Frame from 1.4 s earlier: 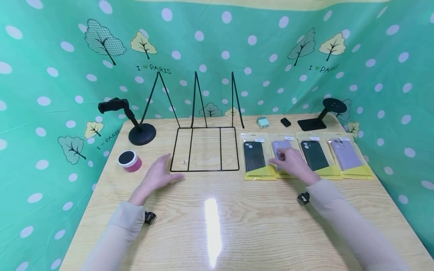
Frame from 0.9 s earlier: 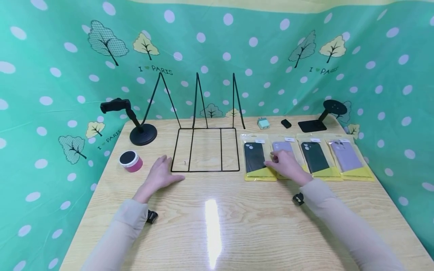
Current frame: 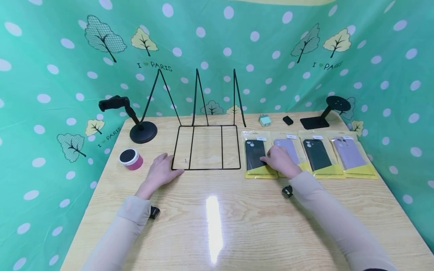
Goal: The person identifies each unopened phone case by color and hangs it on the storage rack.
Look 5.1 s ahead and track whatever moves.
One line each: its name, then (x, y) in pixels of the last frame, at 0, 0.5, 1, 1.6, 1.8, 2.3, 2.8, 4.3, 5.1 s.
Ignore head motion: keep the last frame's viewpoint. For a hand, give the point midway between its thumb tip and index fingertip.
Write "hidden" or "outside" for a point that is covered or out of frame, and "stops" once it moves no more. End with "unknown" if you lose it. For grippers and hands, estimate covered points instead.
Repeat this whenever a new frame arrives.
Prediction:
black phone case in yellow pouch: (258, 155) (257, 155) (256, 154) (258, 154) (255, 155) (238, 157) (218, 165) (201, 136) (201, 111)
right hand: (263, 162) (261, 159) (264, 158) (264, 157) (262, 158) (247, 161) (230, 171) (210, 142) (209, 115)

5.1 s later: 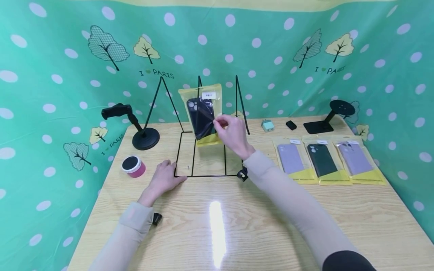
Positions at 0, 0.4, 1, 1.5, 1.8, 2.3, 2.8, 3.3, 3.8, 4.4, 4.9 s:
black phone case in yellow pouch: (203, 117) (203, 110) (204, 107) (202, 101) stops
right hand: (211, 121) (210, 115) (210, 114) (213, 116) (215, 117) (233, 130) (266, 138) (292, 159) (296, 162) (296, 160) (297, 155)

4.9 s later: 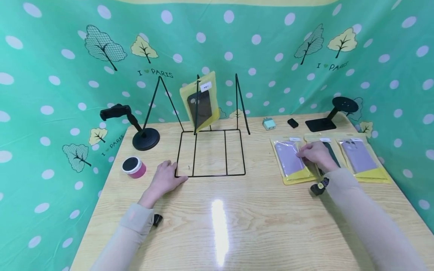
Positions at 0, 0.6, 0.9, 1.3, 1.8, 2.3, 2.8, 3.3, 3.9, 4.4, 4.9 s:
purple phone case in yellow pouch: (291, 159) (283, 153) (274, 156) (265, 162) (258, 166) (252, 158) (246, 139) (241, 120) (239, 106) stops
right hand: (299, 154) (293, 145) (285, 150) (276, 162) (271, 167) (264, 156) (256, 137) (251, 117) (247, 104) stops

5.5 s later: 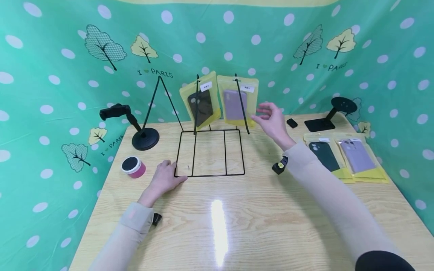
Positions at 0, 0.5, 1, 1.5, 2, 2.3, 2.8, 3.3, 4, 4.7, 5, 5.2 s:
dark green phone case in yellow pouch: (326, 157) (326, 157) (326, 157) (326, 157) (325, 158) (324, 157) (319, 158) (308, 157) (273, 158) (233, 166) (220, 167) (215, 167)
right hand: (254, 110) (279, 136) (313, 147) (331, 149) (331, 159) (330, 158) (326, 154) (314, 148) (280, 149) (242, 158) (232, 159) (226, 160)

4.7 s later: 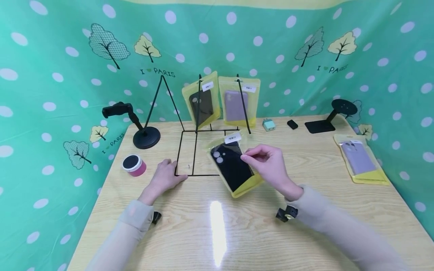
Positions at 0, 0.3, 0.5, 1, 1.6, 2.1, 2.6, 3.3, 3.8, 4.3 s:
dark green phone case in yellow pouch: (234, 165) (222, 166) (216, 166) (208, 162) (205, 142) (205, 127) (204, 123) stops
right hand: (243, 157) (233, 158) (227, 159) (219, 152) (215, 132) (215, 119) (212, 122) (213, 120) (222, 125) (267, 139)

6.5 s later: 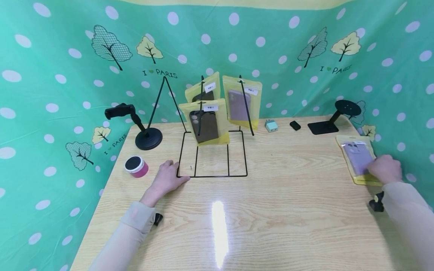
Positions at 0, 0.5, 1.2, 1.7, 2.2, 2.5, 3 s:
purple phone case in yellow pouch: hidden hidden (333, 144) (310, 142) (293, 151) (289, 159) (272, 172)

